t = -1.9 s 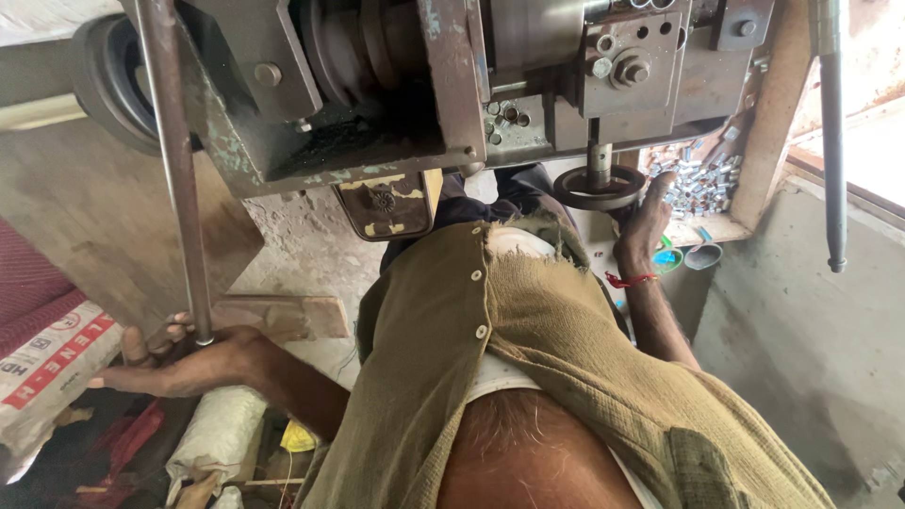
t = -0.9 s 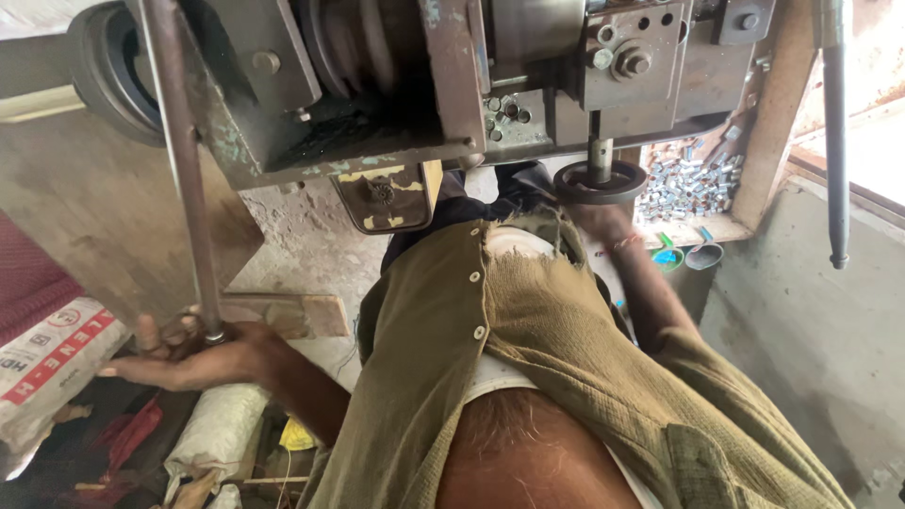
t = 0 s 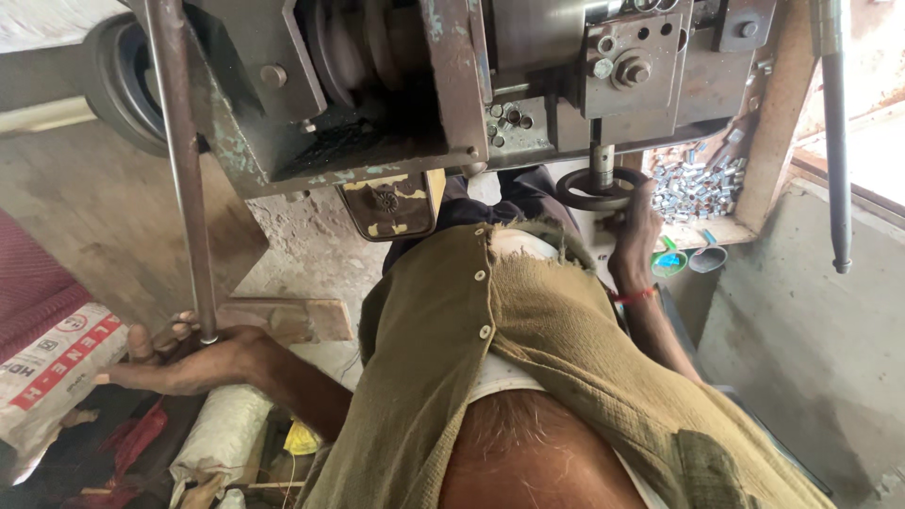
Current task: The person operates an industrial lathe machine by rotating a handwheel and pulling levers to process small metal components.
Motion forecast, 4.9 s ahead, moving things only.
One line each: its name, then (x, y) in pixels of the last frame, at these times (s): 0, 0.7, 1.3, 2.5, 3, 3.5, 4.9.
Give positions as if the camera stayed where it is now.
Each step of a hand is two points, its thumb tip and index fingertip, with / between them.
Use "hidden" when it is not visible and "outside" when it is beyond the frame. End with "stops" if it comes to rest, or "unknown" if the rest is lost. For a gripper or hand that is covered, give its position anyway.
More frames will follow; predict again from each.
long steel lever: (182, 148) (185, 145) (183, 154) (232, 159) (234, 167) (237, 164) (247, 174)
round black handwheel: (602, 188) (606, 187) (602, 185) (575, 197) stops
handful of small metal rings: (643, 4) (643, 4) (643, 4) (643, 4) outside (540, 28) hidden
left hand: (112, 376)/(143, 334) (113, 377)/(146, 332) (126, 365)/(142, 332) (286, 272)/(267, 249) (283, 273)/(267, 249) (287, 273)/(271, 250) (293, 273)/(278, 256)
right hand: (633, 183)/(602, 188) (661, 176)/(619, 192) (586, 193)/(575, 191) (623, 29)/outside outside outside outside

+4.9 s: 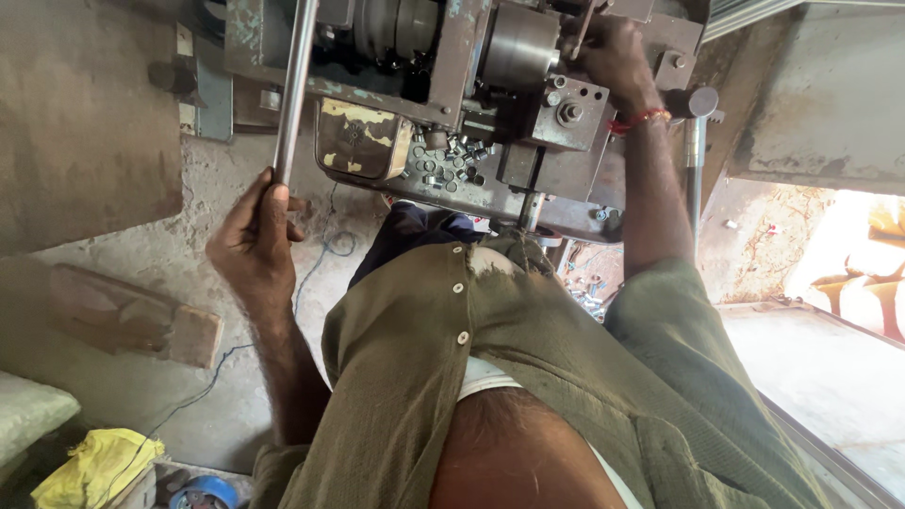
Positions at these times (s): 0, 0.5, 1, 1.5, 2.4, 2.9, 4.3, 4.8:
long steel lever: (296, 78) (304, 68) (273, 73) (291, 77) (299, 79) (291, 92) (369, 78) (361, 66)
left hand: (280, 190)/(271, 171) (278, 199)/(267, 178) (294, 239)/(295, 234) (303, 239)/(300, 238) (303, 236)/(293, 229) (293, 226)/(282, 214) (347, 248)/(347, 229) (363, 247)/(351, 208)
right hand: (571, 47)/(570, 35) (642, 98)/(645, 87) (626, 205)/(631, 195) (621, 99)/(622, 103) (634, 132)/(644, 118) (496, 213)/(489, 201) (522, 120)/(526, 108) (496, 208)/(496, 192)

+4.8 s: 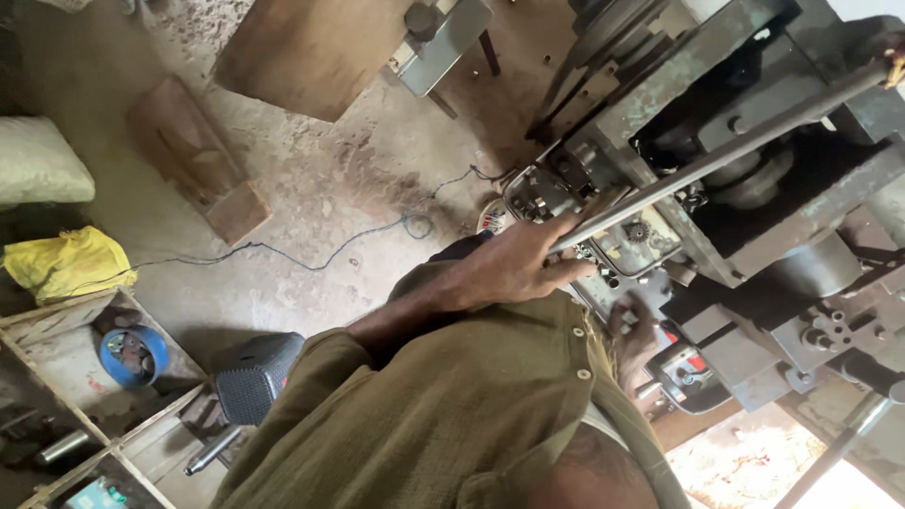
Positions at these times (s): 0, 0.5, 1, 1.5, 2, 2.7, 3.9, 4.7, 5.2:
long steel lever: (714, 160) (722, 167) (742, 185) (716, 143) (657, 104) (394, 76) (430, 72) (487, 44) (488, 45)
round black handwheel: hidden hidden hidden hidden hidden (597, 302) (606, 361) (578, 379) (592, 379)
left hand: (586, 275)/(585, 236) (589, 286)/(611, 187) (605, 298)/(624, 253) (585, 262)/(592, 216) (494, 142)/(497, 131) (229, 180)/(252, 140) (244, 162)/(217, 144) (278, 54)/(294, 51) (283, 71)/(296, 51)
right hand: (629, 303)/(638, 291) (596, 306)/(603, 297) (593, 310)/(601, 303) (596, 312)/(605, 306) (595, 310)/(606, 306) (593, 329)/(604, 328) (561, 326)/(563, 327) (545, 370)/(531, 366) (551, 372)/(549, 359)

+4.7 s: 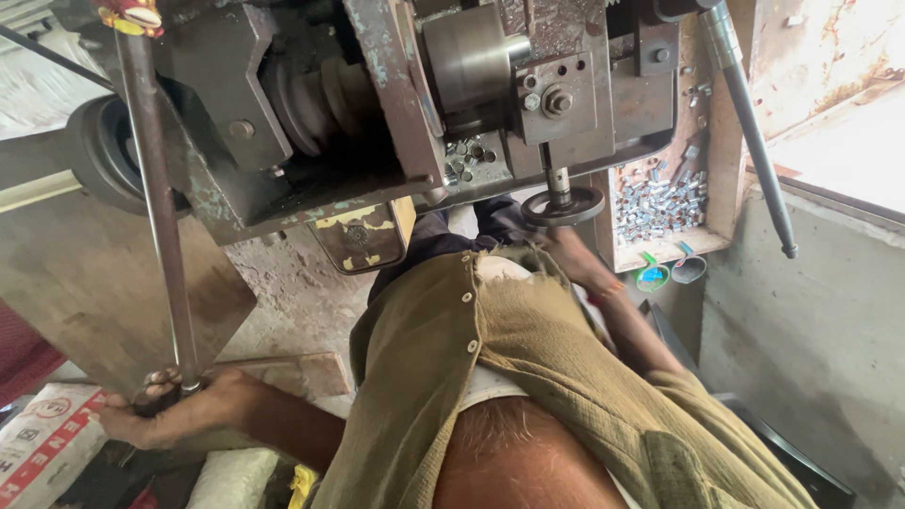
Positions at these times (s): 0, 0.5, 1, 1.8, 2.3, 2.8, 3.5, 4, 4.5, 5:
right hand: (539, 231)/(533, 236) (536, 235)/(528, 225) (615, 200)/(573, 226) (618, 202)/(584, 237) (587, 234)/(570, 239) (536, 215)/(537, 213) (594, 203)/(570, 215) (622, 190)/(580, 219) (585, 214)/(572, 211) (544, 214)/(539, 211)

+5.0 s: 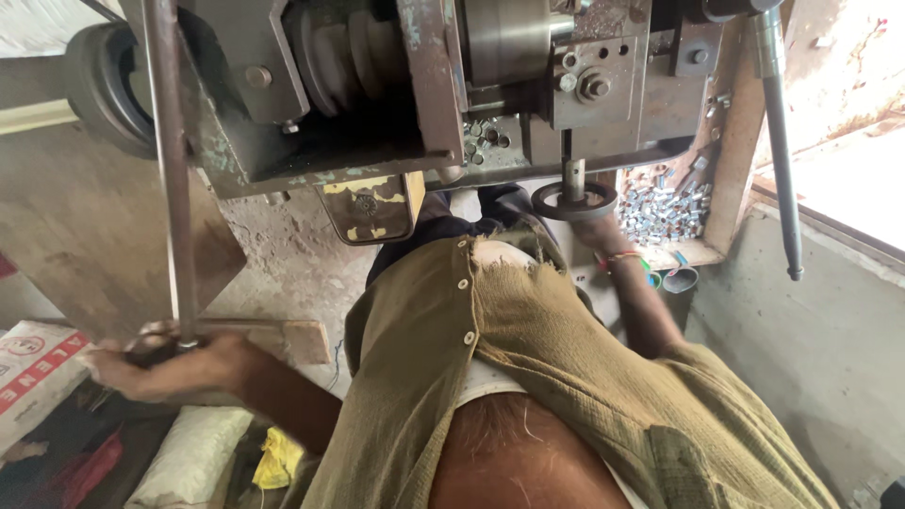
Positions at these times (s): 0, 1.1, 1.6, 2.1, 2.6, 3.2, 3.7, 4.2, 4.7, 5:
left hand: (102, 366)/(98, 348) (90, 370)/(106, 342) (94, 368)/(107, 343) (129, 365)/(121, 347) (84, 362)/(101, 343) (86, 365)/(107, 342) (87, 361)/(106, 341) (111, 366)/(120, 345) (87, 364)/(109, 343) (87, 364)/(101, 343)
right hand: (559, 204)/(554, 201) (642, 191)/(595, 195) (534, 199)/(530, 188) (566, 204)/(561, 196) (574, 204)/(565, 196) (641, 188)/(593, 191) (525, 199)/(519, 202) (550, 207)/(548, 205) (597, 219)/(582, 210) (576, 204)/(562, 215)

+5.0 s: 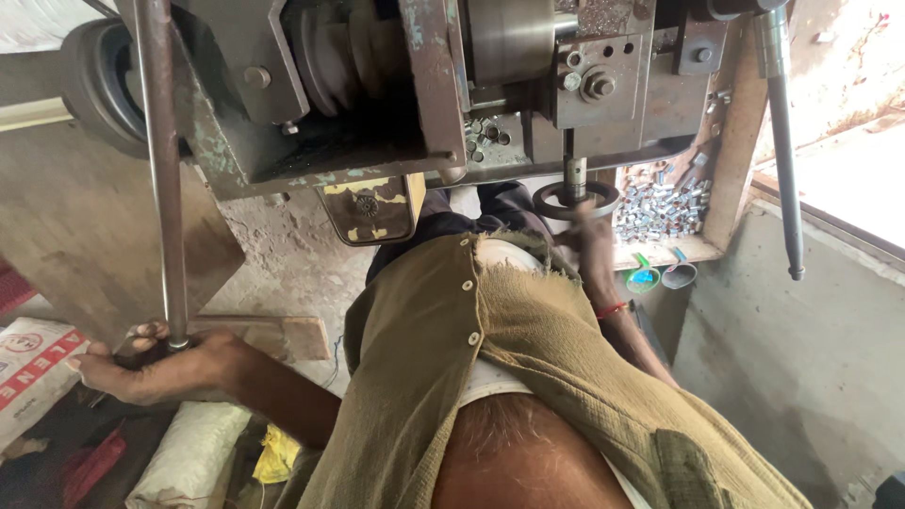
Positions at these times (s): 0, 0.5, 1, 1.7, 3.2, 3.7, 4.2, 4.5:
right hand: (578, 204)/(563, 214) (645, 188)/(596, 196) (577, 204)/(568, 210) (546, 227)/(543, 228) (601, 212)/(593, 201) (553, 207)/(547, 200) (548, 220)/(547, 215) (638, 194)/(593, 193)

